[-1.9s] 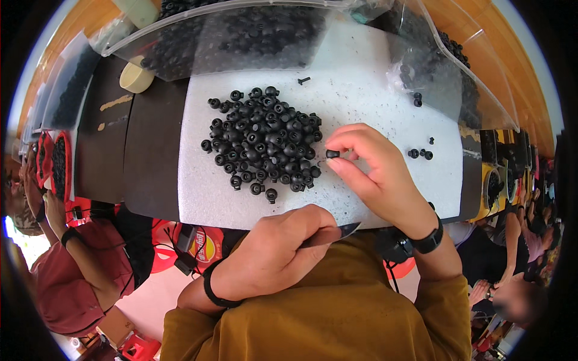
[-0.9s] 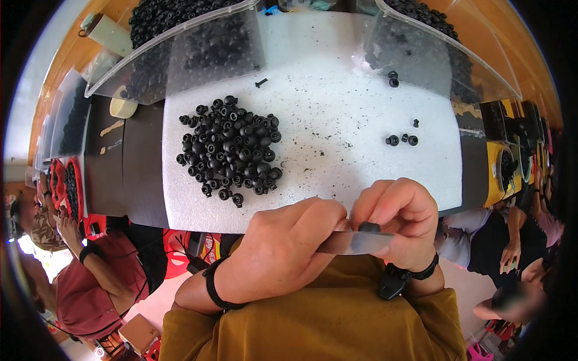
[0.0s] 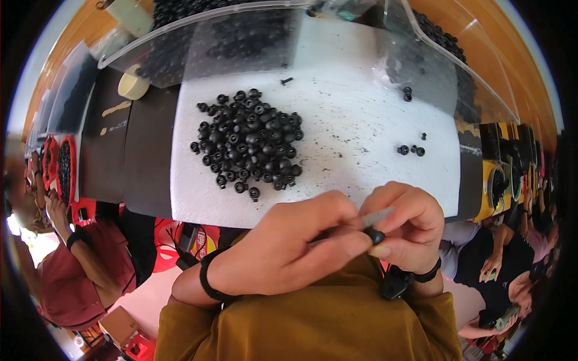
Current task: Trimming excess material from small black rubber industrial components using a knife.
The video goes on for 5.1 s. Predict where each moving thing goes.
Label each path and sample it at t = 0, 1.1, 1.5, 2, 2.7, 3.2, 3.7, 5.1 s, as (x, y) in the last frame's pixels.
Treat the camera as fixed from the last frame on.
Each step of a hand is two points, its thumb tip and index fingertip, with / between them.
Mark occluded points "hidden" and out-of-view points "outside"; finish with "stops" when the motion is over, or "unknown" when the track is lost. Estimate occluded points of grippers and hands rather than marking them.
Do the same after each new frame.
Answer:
small steel knife: (357, 224) (338, 258) (316, 238) (349, 239) (351, 238) (350, 238) (322, 217) (310, 252)
black rubber ball component: (295, 170) (295, 170) (331, 183) (363, 219) (365, 223) (369, 224) (374, 223) hidden
left hand: (345, 231)/(349, 227) (319, 265)/(319, 257) (310, 238)/(314, 232) (321, 234)/(333, 215) (327, 231)/(335, 216) (333, 224)/(335, 212) (334, 219)/(335, 222) (296, 262)/(300, 256)
right hand: (373, 254)/(384, 226) (308, 181)/(306, 164) (335, 188)/(335, 173) (372, 226)/(365, 196) (366, 240)/(367, 212) (371, 245)/(371, 217) (375, 238)/(375, 213) (288, 199)/(292, 189)

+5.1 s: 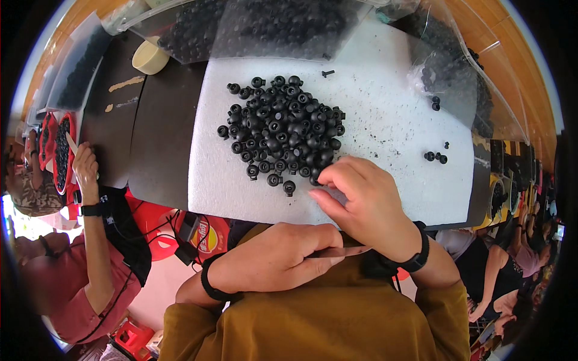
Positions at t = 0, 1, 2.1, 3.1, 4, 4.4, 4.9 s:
small steel knife: (341, 252) (373, 239) (373, 211) (357, 257) (375, 239) (394, 247) (397, 242)
black rubber ball component: (316, 180) (414, 223) (429, 237) hidden hidden hidden hidden
black rubber ball component: (329, 168) (329, 168) (329, 168) (329, 168) (396, 222) (412, 222) (426, 223)
left hand: (327, 262)/(331, 255) (361, 233)/(368, 225) (366, 213)/(364, 211) (344, 259)/(346, 251) (371, 234)/(375, 216) (383, 237)/(391, 219) (380, 235)/(390, 220)
right hand: (321, 196)/(328, 186) (401, 242)/(414, 212) (411, 255)/(430, 227) (336, 173)/(343, 160) (395, 238)/(399, 207) (401, 235)/(409, 208) (414, 238)/(419, 210)

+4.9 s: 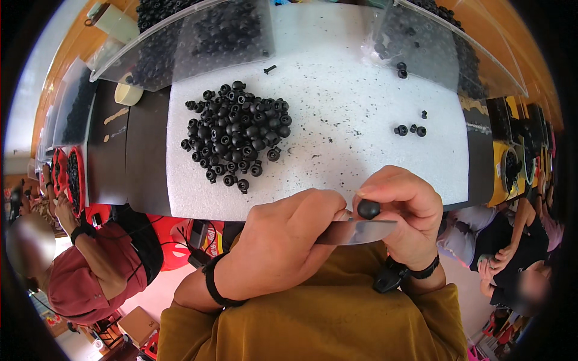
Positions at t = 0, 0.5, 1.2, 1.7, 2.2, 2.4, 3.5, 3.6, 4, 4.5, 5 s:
small steel knife: (354, 232) (353, 228) (337, 208) (343, 210) (338, 189) (329, 202) (272, 213) (278, 211) (316, 224) (334, 229) (323, 186)
black rubber ball component: (368, 208) (368, 212) (387, 210) (374, 218) (371, 214) (476, 123) hidden hidden hidden hidden hidden
black rubber ball component: (274, 154) (274, 154) (274, 154) (274, 154) (274, 154) (274, 154) (295, 186) (298, 204) (337, 210) (346, 213) (366, 226)
left hand: (335, 225)/(337, 208) (334, 222)/(333, 206) (331, 206)/(332, 202) (356, 222)/(348, 229) (349, 209)/(348, 221) (334, 219)/(333, 227) (272, 222)/(273, 216) (280, 221)/(281, 212) (315, 222)/(316, 209) (322, 221)/(319, 211) (315, 199)/(316, 197)
right hand: (367, 227)/(364, 193) (367, 233)/(367, 200) (382, 232)/(397, 203) (367, 237)/(381, 215) (372, 229)/(385, 206) (474, 145)/(488, 119) (302, 195)/(295, 178) (315, 213)/(303, 187) (339, 230)/(341, 198) (349, 239)/(354, 207) (361, 249)/(372, 215)

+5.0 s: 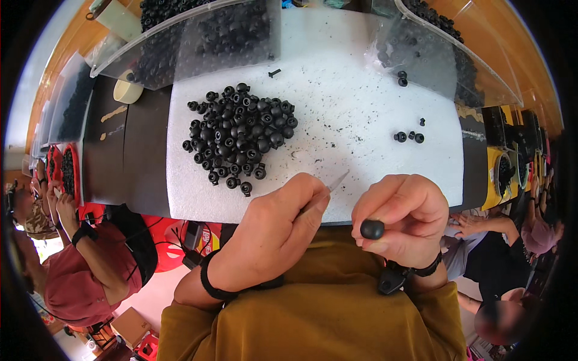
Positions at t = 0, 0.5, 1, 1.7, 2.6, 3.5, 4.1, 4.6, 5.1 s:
small steel knife: (327, 190) (329, 222) (335, 250) (287, 242) (329, 239) (324, 227) (288, 234) (277, 226) (333, 240)
black rubber ball component: (372, 229) (347, 236) hidden hidden hidden hidden hidden hidden hidden
black rubber ball component: (259, 173) (259, 173) (259, 173) (257, 174) (339, 224) hidden hidden hidden hidden
black rubber ball component: hidden hidden hidden (288, 71) (288, 71) (288, 71) (288, 68) (300, 108) (330, 225)
left hand: (320, 203)/(319, 200) (335, 238)/(332, 235) (313, 263)/(320, 255) (277, 247)/(279, 240) (310, 233)/(312, 217) (308, 224)/(312, 218) (282, 234)/(283, 229) (273, 235)/(276, 219) (320, 229)/(317, 209)
right hand: (365, 251)/(378, 219) (349, 252)/(355, 227) (473, 36)/(481, 15) (269, 179)/(262, 168) (339, 248)/(348, 214) (477, 59)/(488, 36) (294, 79)/(293, 71) (303, 117)/(300, 104) (335, 246)/(330, 219)

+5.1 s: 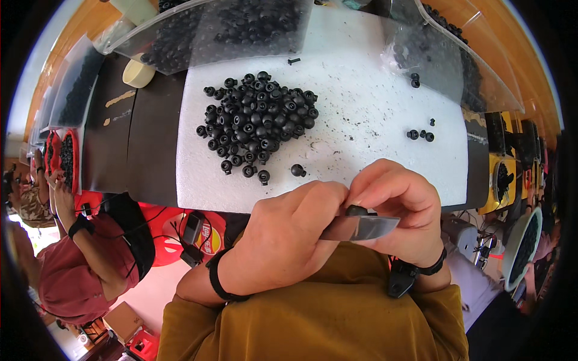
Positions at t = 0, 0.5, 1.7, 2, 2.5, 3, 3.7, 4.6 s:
small steel knife: (357, 228) (371, 227) (371, 226) (371, 227) (370, 231) (367, 234) (304, 211) (313, 182)
black rubber ball component: (357, 212) (373, 207) (376, 211) (375, 212) (374, 215) (373, 218) hidden hidden
left hand: (342, 219)/(342, 197) (344, 222)/(355, 194) (343, 218)/(349, 202) (345, 221)/(351, 205) (341, 227)/(351, 205) (338, 227)/(347, 201) (314, 209)/(315, 199) (323, 183)/(320, 180)
right hand: (363, 233)/(362, 204) (379, 227)/(383, 200) (377, 236)/(385, 206) (378, 236)/(384, 209) (377, 234)/(380, 209) (376, 235)/(377, 213) (486, 69)/(503, 53) (461, 246)/(466, 230)

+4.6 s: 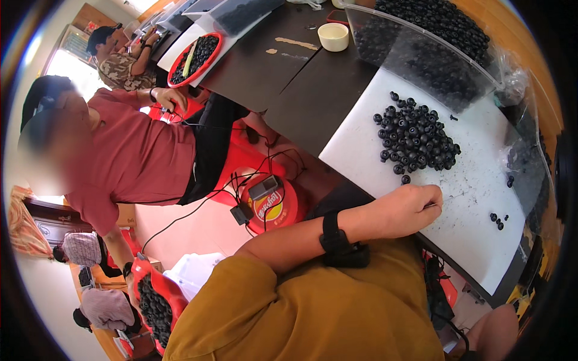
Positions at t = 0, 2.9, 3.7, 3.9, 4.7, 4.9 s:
small steel knife: (430, 206) (426, 258) (435, 257) (421, 252) (390, 225) (402, 258)
black rubber ball component: (437, 188) (437, 188) (437, 188) (437, 188) (437, 227) (439, 255)
left hand: (437, 210)/(433, 208) (407, 258)/(409, 252) (411, 259)/(412, 250) (402, 249)/(404, 243) (390, 233)/(394, 227) (400, 253)/(411, 242)
right hand: (506, 281)/(515, 264) (480, 226)/(478, 215) (453, 212)/(456, 210) (449, 213)/(453, 209) (423, 235)/(435, 220) (424, 266)/(441, 246)

